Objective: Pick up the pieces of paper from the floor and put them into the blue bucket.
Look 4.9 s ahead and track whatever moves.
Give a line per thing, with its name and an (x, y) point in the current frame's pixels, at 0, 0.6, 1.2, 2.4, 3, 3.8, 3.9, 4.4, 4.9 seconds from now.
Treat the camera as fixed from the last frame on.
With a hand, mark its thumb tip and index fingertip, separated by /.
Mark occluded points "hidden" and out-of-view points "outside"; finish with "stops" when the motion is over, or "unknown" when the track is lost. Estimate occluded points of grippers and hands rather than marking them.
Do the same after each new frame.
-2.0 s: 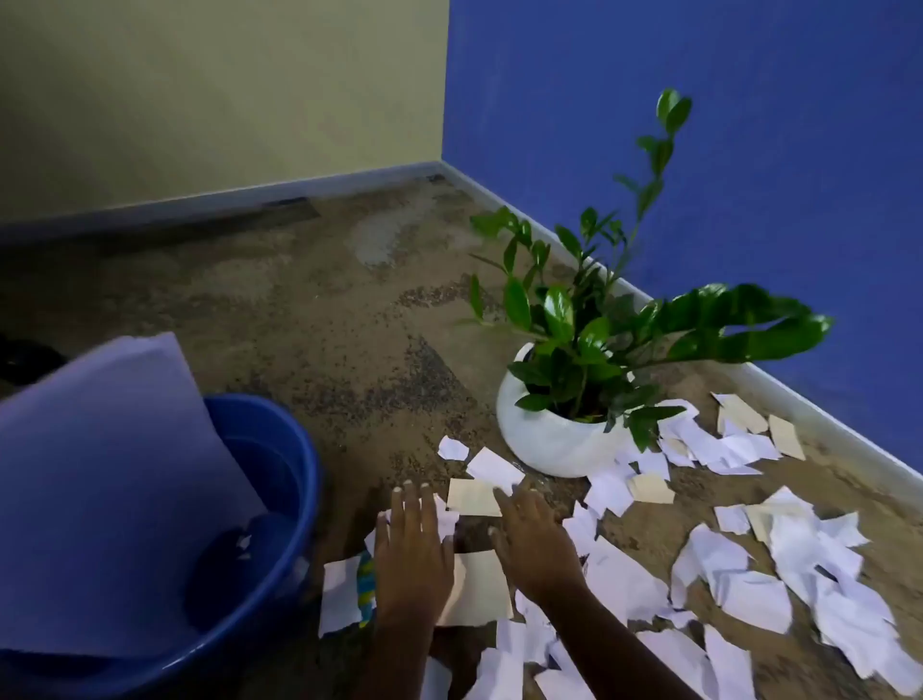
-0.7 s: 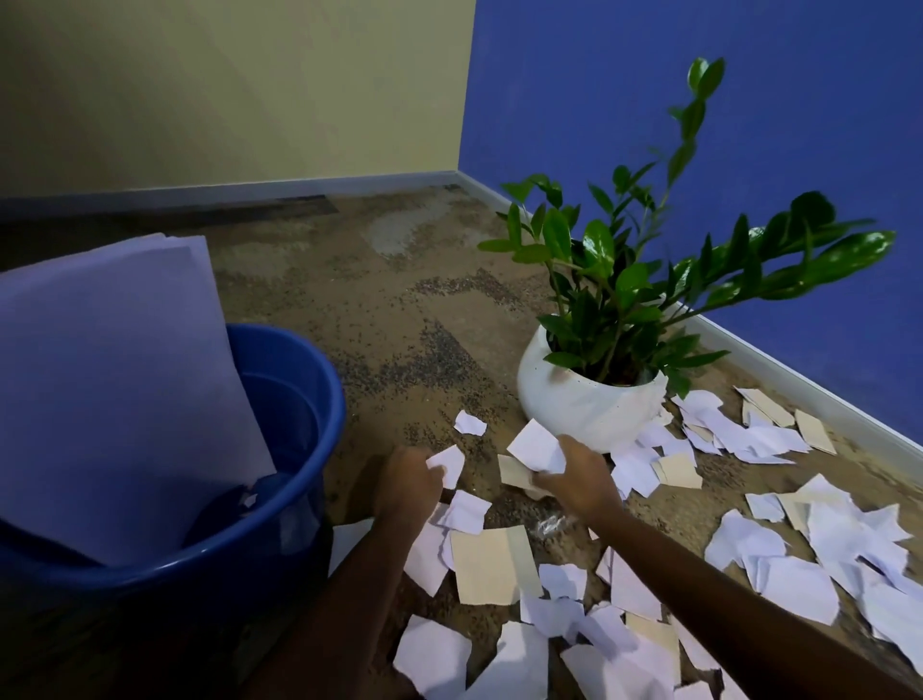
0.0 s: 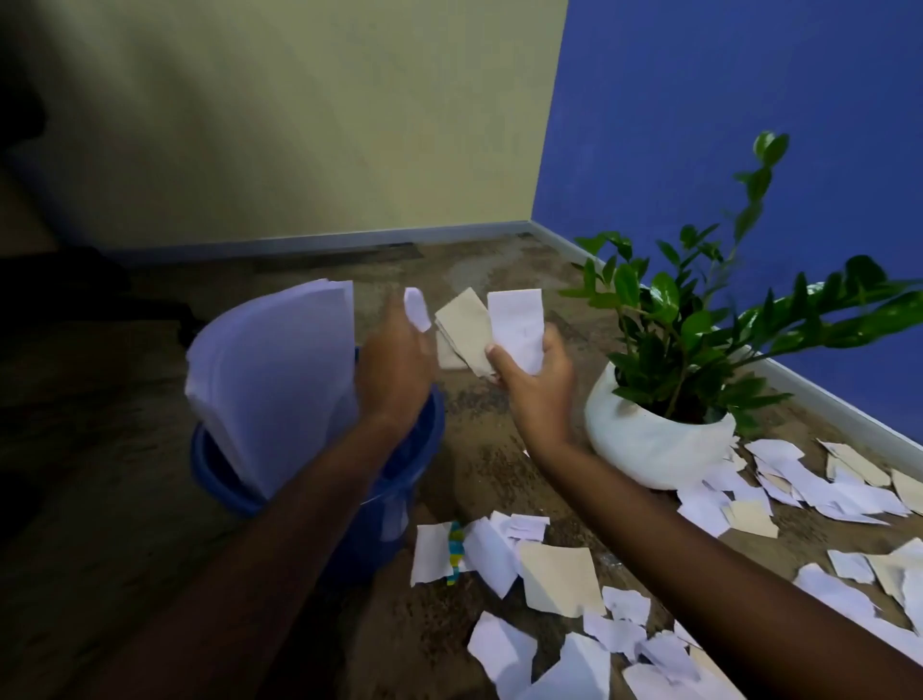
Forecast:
white and beige paper scraps: (493, 332) (336, 491) (336, 491) (336, 491) hidden hidden hidden hidden hidden
white scrap with colorful wrapper: (438, 553) (438, 553) (454, 558) (495, 485) (373, 441) hidden hidden hidden hidden
creased white paper scraps: (522, 528) (522, 528) (481, 540) (495, 422) (390, 394) hidden hidden hidden hidden
large beige paper piece: (560, 579) (560, 579) (560, 579) (560, 579) (560, 579) (538, 582) (538, 591) (594, 547) (622, 582)
angular white paper scrap: (492, 556) (492, 556) (492, 556) (492, 556) (492, 556) (501, 579) (501, 578) (511, 561) (512, 560)
left hand: (417, 314)/(404, 289) (457, 403)/(461, 329) (446, 541)/(445, 508) (480, 473)/(477, 471) (357, 411)/(344, 387) (495, 538)/(498, 504) (491, 550)/(497, 510) (505, 567)/(520, 519) (511, 567)/(510, 522)
right hand: (481, 340)/(506, 330) (475, 437)/(468, 422) (484, 568)/(496, 512) (500, 427)/(504, 441) (380, 400)/(388, 391) (540, 604)/(522, 529) (539, 600)/(521, 533) (582, 517)/(592, 513) (613, 568)/(626, 533)

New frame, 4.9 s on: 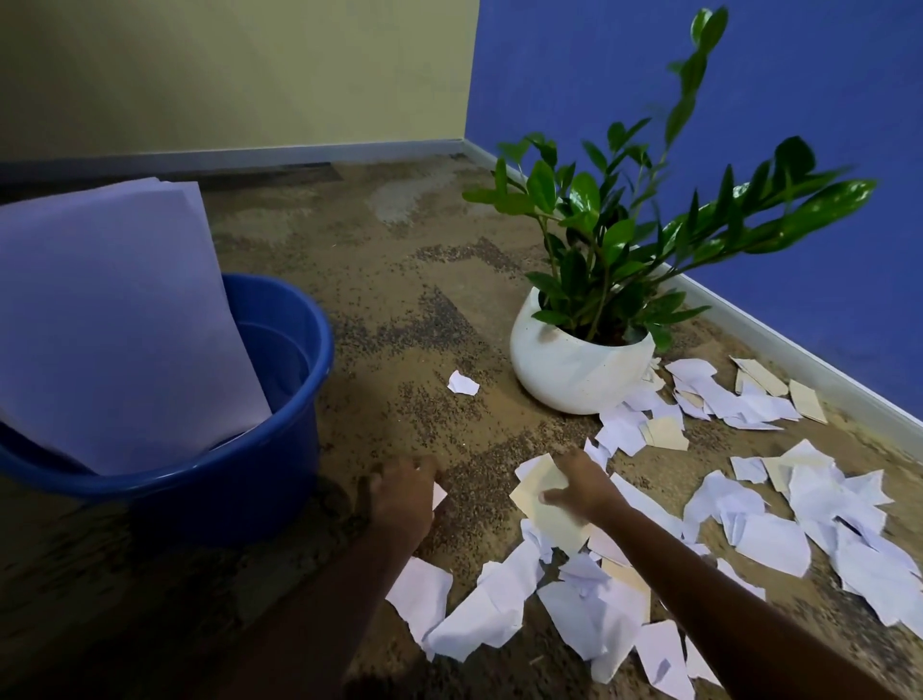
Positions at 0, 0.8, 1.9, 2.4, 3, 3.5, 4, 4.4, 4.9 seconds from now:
large beige paper piece: (549, 504) (392, 311) (225, 443) (225, 443) hidden hidden hidden hidden hidden
angular white paper scrap: (437, 495) (314, 242) hidden hidden hidden hidden hidden hidden hidden
tiny white paper scrap: (463, 382) hidden (457, 382) (454, 388) (481, 455) (502, 514) hidden hidden hidden
left hand: (434, 503)/(434, 458) (326, 250)/(317, 216) (424, 424)/(411, 383) (423, 448)/(409, 411) (487, 419)/(486, 418) (494, 514)/(513, 505) (455, 579)/(443, 539) (419, 592)/(431, 546) (424, 615)/(438, 522)
right hand: (538, 494)/(552, 459) (380, 294)/(387, 278) (458, 395)/(460, 383) (464, 389)/(464, 388) (483, 477)/(479, 471) (514, 524)/(511, 527) (518, 565)/(528, 525) (516, 540)/(515, 508) (481, 602)/(497, 543)

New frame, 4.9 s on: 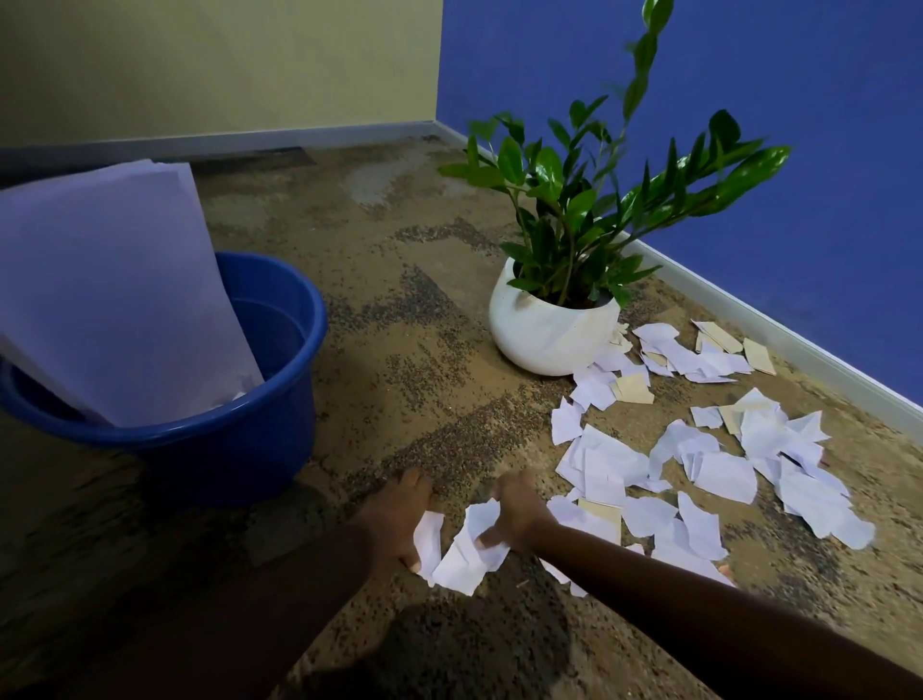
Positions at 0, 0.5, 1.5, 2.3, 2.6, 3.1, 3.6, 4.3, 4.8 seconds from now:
torn white paper piece: (427, 543) (428, 542) (412, 284) hidden hidden hidden hidden hidden hidden
long white paper pieces: (470, 548) (474, 468) (430, 233) (295, 337) (250, 372) (250, 372) hidden hidden hidden
folded white paper scraps: (563, 547) (563, 547) (563, 547) (563, 547) (563, 547) (563, 547) (588, 549) (543, 461) (513, 435)
left hand: (420, 555)/(429, 476) (419, 558)/(424, 478) (401, 274)/(396, 258) (244, 300)/(219, 243) (429, 375)/(431, 316) (571, 502)/(565, 450) (563, 560)/(579, 497) (531, 465)/(516, 466) (501, 450)/(494, 414)
right hand: (471, 541)/(483, 492) (492, 456)/(497, 429) (447, 253)/(454, 242) (284, 263)/(280, 255) (435, 345)/(426, 354) (602, 501)/(596, 468) (634, 541)/(635, 487) (600, 509)/(625, 471) (568, 469)/(611, 425)

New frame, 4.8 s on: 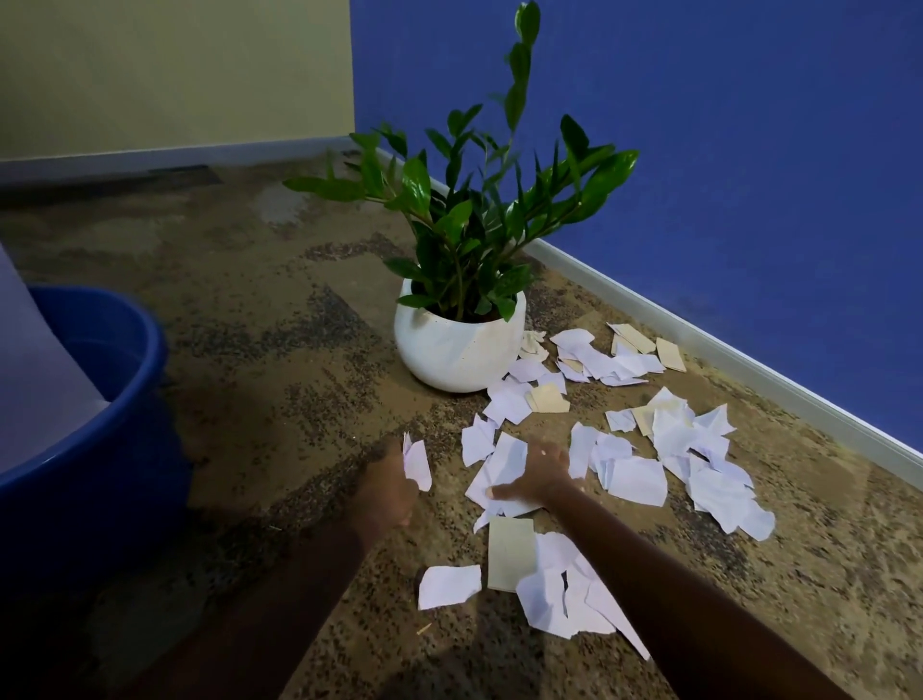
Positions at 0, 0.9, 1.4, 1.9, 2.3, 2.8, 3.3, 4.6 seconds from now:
folded white paper scraps: (415, 462) (410, 473) (385, 435) (112, 257) hidden hidden hidden hidden
large white paper pieces: (503, 473) (458, 498) (437, 460) (153, 302) outside outside hidden hidden
rectangular white paper scrap: (448, 586) (448, 586) (448, 586) (448, 586) (448, 586) (448, 586) (457, 594) (471, 537)
bunch of beige and white paper: (522, 567) (522, 567) (522, 567) (522, 567) (522, 567) (522, 567) (522, 567) (488, 604)
left hand: (401, 480)/(397, 440) (400, 490)/(399, 463) (371, 453)/(378, 443) (101, 283)/(85, 250) outside (299, 377)/(299, 324) (454, 598)/(452, 534) (475, 580)/(457, 535)
right hand: (481, 491)/(527, 438) (438, 498)/(458, 461) (428, 451)/(445, 425) (190, 282)/(224, 265) (34, 303)/(101, 299) (316, 366)/(314, 356) (484, 537)/(493, 483) (472, 557)/(489, 546)

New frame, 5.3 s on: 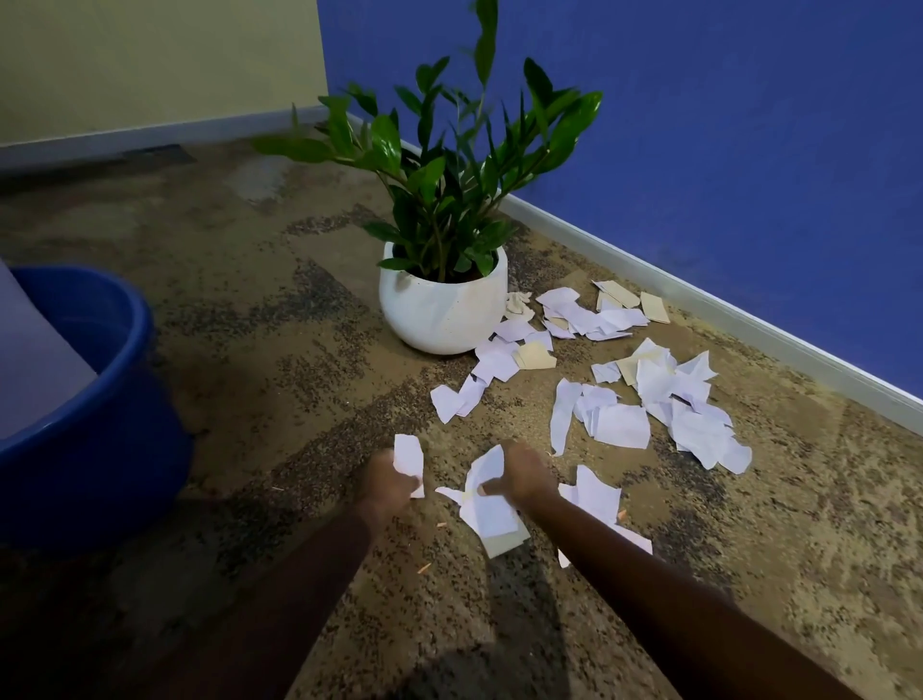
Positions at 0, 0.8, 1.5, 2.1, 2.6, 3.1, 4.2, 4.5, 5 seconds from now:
rectangular white paper scrap: (408, 462) (459, 466) (36, 256) hidden hidden hidden hidden hidden hidden
bunch of beige and white paper: (489, 505) (513, 468) (188, 279) (120, 347) (64, 401) hidden hidden hidden hidden
bunch of white paper pieces: (597, 511) (597, 511) (597, 511) (597, 511) (597, 511) (597, 511) (597, 511) (597, 511) (591, 529)
left hand: (413, 482)/(398, 467) (441, 483)/(444, 453) (42, 288)/(22, 257) (80, 310)/(94, 261) (415, 519)/(412, 515) (428, 540)/(425, 540) (86, 285)/(88, 296) (86, 318)/(65, 333) (438, 435)/(436, 393)
right hand: (477, 486)/(498, 449) (521, 437)/(541, 436) (193, 245)/(229, 238) (177, 331)/(172, 320) (457, 484)/(441, 497) (436, 511)/(431, 507) (330, 388)/(318, 389) (424, 424)/(408, 429) (564, 515)/(611, 480)

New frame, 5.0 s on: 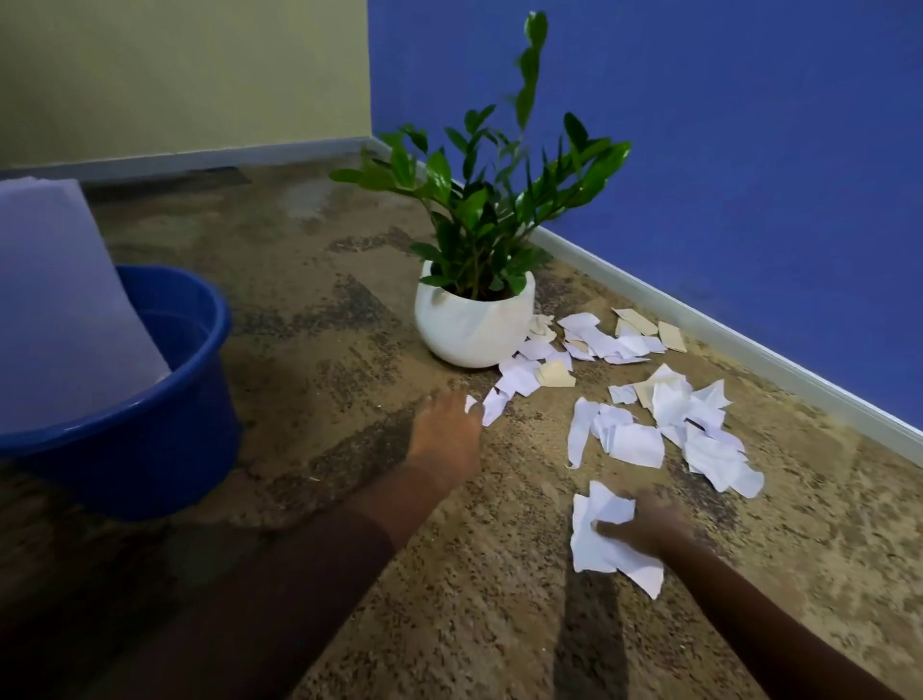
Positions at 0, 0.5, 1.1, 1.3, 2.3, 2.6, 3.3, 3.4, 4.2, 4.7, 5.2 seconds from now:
bunch of white paper pieces: (610, 537) (584, 515) (572, 508) (574, 507) (548, 496) (543, 494) (528, 504) (527, 504) (443, 388) (145, 295) (119, 388)
left hand: (472, 436)/(472, 398) (582, 505)/(559, 503) (548, 496)/(536, 500) (567, 492)/(542, 468) (526, 483)/(505, 457) (542, 495)/(535, 488) (519, 503)/(506, 486) (516, 501)/(505, 484) (435, 383)/(422, 366) (154, 228)/(158, 243) (175, 269)/(164, 265)
right hand: (584, 524)/(630, 496) (572, 514)/(581, 499) (566, 531)/(608, 490) (561, 530)/(586, 500) (584, 472)/(584, 471) (564, 518)/(544, 496) (643, 516)/(638, 517) (643, 511)/(639, 514) (459, 390)/(461, 407) (188, 286)/(189, 297) (206, 281)/(214, 305)

